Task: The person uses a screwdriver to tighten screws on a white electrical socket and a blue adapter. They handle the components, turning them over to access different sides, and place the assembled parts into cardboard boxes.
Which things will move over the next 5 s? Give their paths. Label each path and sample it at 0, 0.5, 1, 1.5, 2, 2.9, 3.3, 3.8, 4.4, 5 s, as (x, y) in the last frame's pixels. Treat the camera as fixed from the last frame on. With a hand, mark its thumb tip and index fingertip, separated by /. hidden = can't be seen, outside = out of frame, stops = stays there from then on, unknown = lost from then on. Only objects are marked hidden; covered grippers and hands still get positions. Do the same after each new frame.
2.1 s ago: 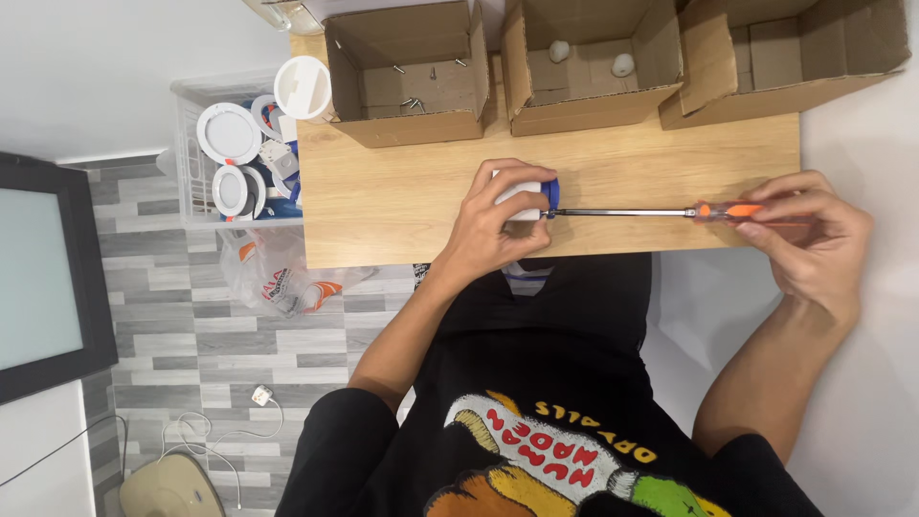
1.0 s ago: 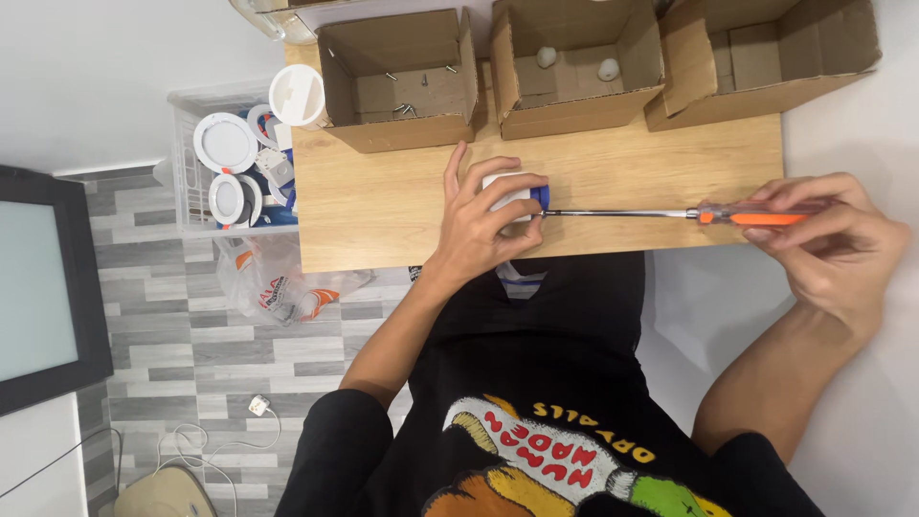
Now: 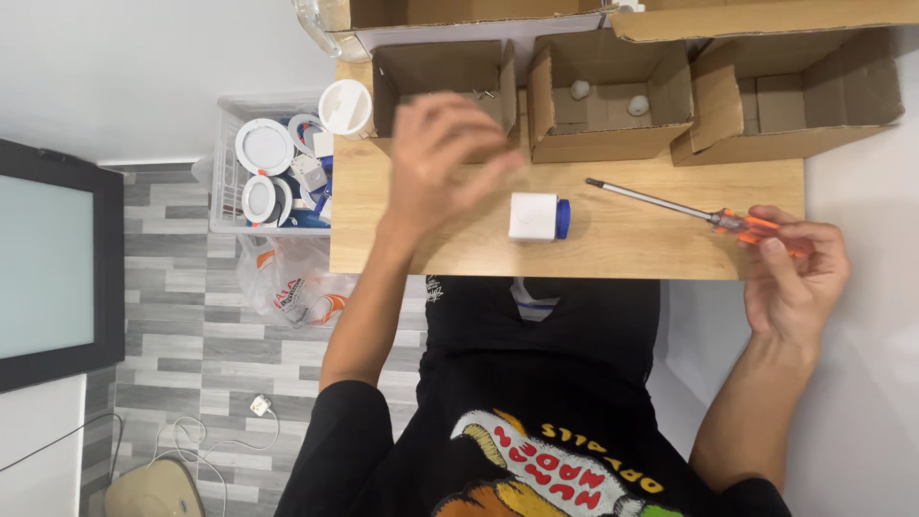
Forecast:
orange-handled screwdriver: (705, 215) (697, 226) (707, 242) (697, 248) (690, 246) (686, 245) (695, 245) (689, 246) stops
left hand: (524, 158)/(498, 143) (557, 234)/(559, 186) (576, 248)/(570, 213) (571, 237)/(572, 213) stops
right hand: (767, 240)/(784, 237) (771, 241)/(784, 233) (786, 250)/(796, 245) (772, 253)/(784, 250) (765, 250)/(775, 247) (766, 225)/(758, 253) (776, 231)/(774, 257) (771, 228)/(767, 259) (750, 230)/(741, 267) (730, 266)/(754, 246)

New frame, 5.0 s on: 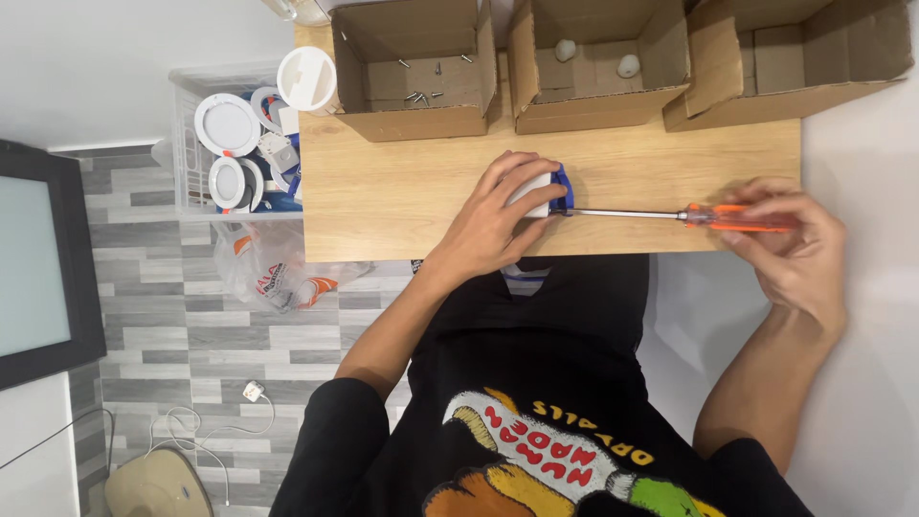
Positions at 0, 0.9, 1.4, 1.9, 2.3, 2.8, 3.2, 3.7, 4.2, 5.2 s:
orange-handled screwdriver: (678, 215) (676, 215) (679, 213) (677, 215) (681, 218) (682, 215) (687, 207) (692, 206) (687, 213) (700, 206)
left hand: (554, 214)/(564, 192) (554, 218)/(564, 196) (554, 218)/(561, 197) (546, 218)/(560, 199) (545, 221)/(558, 204) (547, 219)/(558, 206) (548, 217)/(557, 205) (548, 218)/(553, 211) stops
right hand: (724, 238)/(750, 216) (749, 196)/(726, 202) (736, 230)/(769, 213) (743, 201)/(748, 195) (742, 236)/(788, 207) (750, 213)/(763, 196) (740, 224)/(791, 192) (762, 212)/(773, 201) (764, 202)/(756, 218) (794, 203)/(794, 198)

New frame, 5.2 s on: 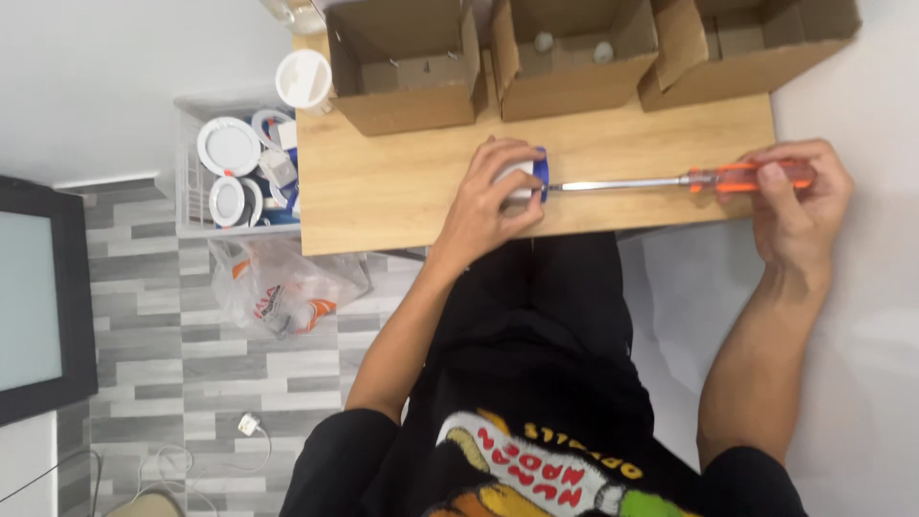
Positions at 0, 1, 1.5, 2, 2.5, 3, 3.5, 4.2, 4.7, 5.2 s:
orange-handled screwdriver: (679, 181) (641, 146) (623, 152) (618, 152) (626, 151) stops
white socket housing: (518, 180) (505, 174) (505, 174) (504, 172) (524, 167) (495, 144) stops
blue socket with flip lid: (541, 175) (534, 173) (534, 173) (535, 171) (546, 170) (551, 172) (551, 174) (567, 170) (572, 195) (569, 185)
black rubber gasket: hidden hidden hidden hidden hidden (546, 159) (548, 157) (553, 153) (681, 100) (697, 82)
small silver screw: (543, 188) (503, 154) (444, 55) hidden hidden hidden hidden hidden hidden hidden
left hand: (538, 189)/(534, 189) (501, 162)/(497, 154) (428, 54)/(428, 56) (524, 193)/(509, 135) (547, 197)/(532, 141) (510, 182)/(490, 132) (537, 165)/(542, 138) (560, 154)/(560, 150) (666, 93)/(659, 89) (712, 75)/(687, 68)
right hand: (765, 165)/(765, 163) (690, 157)/(703, 147) (663, 173)/(677, 156) (652, 168)/(667, 148) (542, 206)/(537, 131) (539, 203)/(547, 138) (547, 205)/(557, 143) (551, 205)/(576, 135) (552, 195)/(574, 163) (553, 196)/(573, 164)

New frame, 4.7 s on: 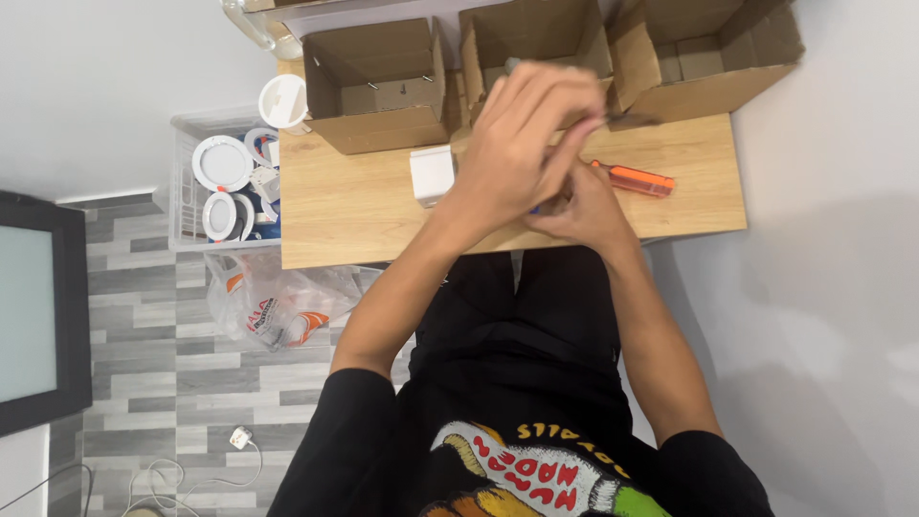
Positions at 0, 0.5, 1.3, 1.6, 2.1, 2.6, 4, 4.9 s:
orange-handled screwdriver: (593, 168) (593, 168) (593, 168) (593, 168) (582, 171) (612, 250) (561, 278) (554, 279)
blue socket with flip lid: (538, 210) (534, 200) (525, 193) (523, 193) (504, 195) (498, 195) (511, 202) (508, 203)
black rubber gasket: (629, 121) (646, 103) (672, 78) stops
left hand: (599, 116)/(593, 112) (647, 98)/(626, 91) (473, 219)/(464, 177) (545, 223)/(518, 165) (512, 219)/(516, 170) (500, 220)/(503, 170) (525, 221)/(532, 178) (526, 221)/(531, 184)
right hand: (520, 210)/(540, 179) (519, 211)/(538, 180) (505, 224)/(542, 161) (517, 201)/(547, 169) (584, 183)/(585, 165) (612, 275)/(620, 236) (571, 307)/(562, 275) (564, 311)/(558, 279)

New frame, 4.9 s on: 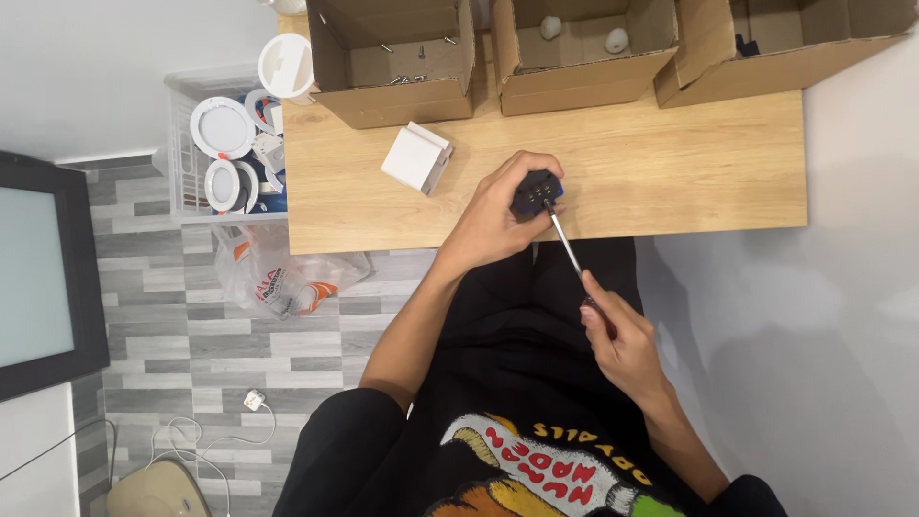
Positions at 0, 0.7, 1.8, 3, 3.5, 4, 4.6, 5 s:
orange-handled screwdriver: (580, 273) (577, 277) (579, 276) (566, 278) (645, 256) (633, 210) (607, 190) (593, 191)
blue socket with flip lid: (537, 192) (538, 193) (537, 192) (527, 198) (531, 192) (529, 176) (542, 174) (538, 172)
left hand: (556, 213)/(565, 173) (557, 216)/(562, 172) (561, 213)/(563, 164) (558, 219)/(553, 180) (551, 204)/(555, 144) (541, 196)/(526, 146) (549, 202)/(542, 139) (545, 199)/(535, 132)
right hand: (590, 308)/(585, 274) (590, 310)/(581, 272) (590, 306)/(587, 273) (584, 308)/(572, 274) (638, 258)/(646, 225) (619, 188)/(622, 169) (596, 171)/(593, 157) (552, 210)/(558, 132)

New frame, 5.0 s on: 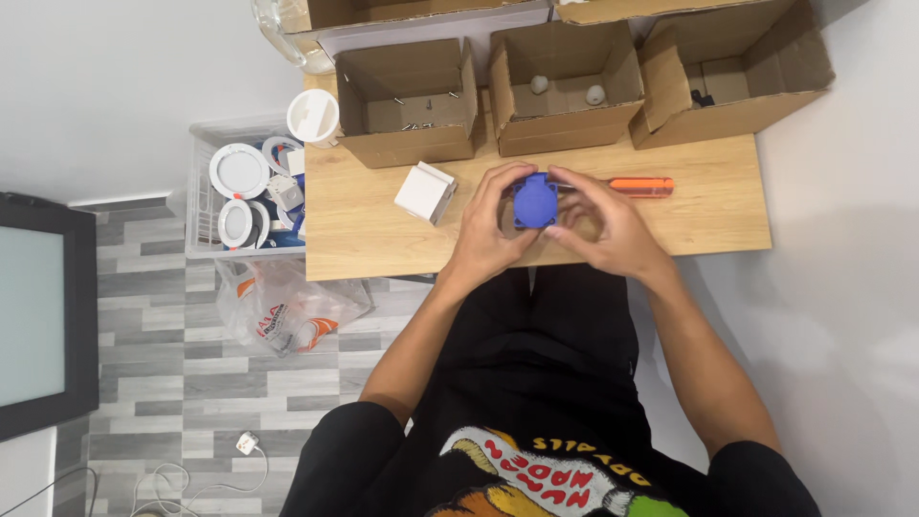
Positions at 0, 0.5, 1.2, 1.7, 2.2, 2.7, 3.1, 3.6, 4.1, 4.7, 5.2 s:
blue socket with flip lid: (536, 201) (546, 206) (542, 235) (541, 222) (558, 207) (541, 227) (537, 223) (537, 221) (536, 222) (536, 222) (544, 221)
left hand: (542, 225)/(532, 167) (551, 233)/(546, 174) (524, 196)/(541, 192) (506, 187)/(522, 177) (558, 234)/(550, 189) (545, 223)/(530, 194) (519, 195)/(524, 199) (522, 198)/(525, 204) (523, 199)/(524, 204) (523, 202)/(524, 199) (533, 217)/(525, 189)
right hand: (549, 234)/(551, 167) (556, 236)/(554, 173) (556, 234)/(538, 208) (556, 243)/(543, 199) (567, 228)/(555, 179) (558, 247)/(536, 213) (556, 246)/(534, 216) (556, 242)/(533, 207) (556, 243)/(533, 203) (552, 243)/(531, 200) (560, 240)/(539, 197)

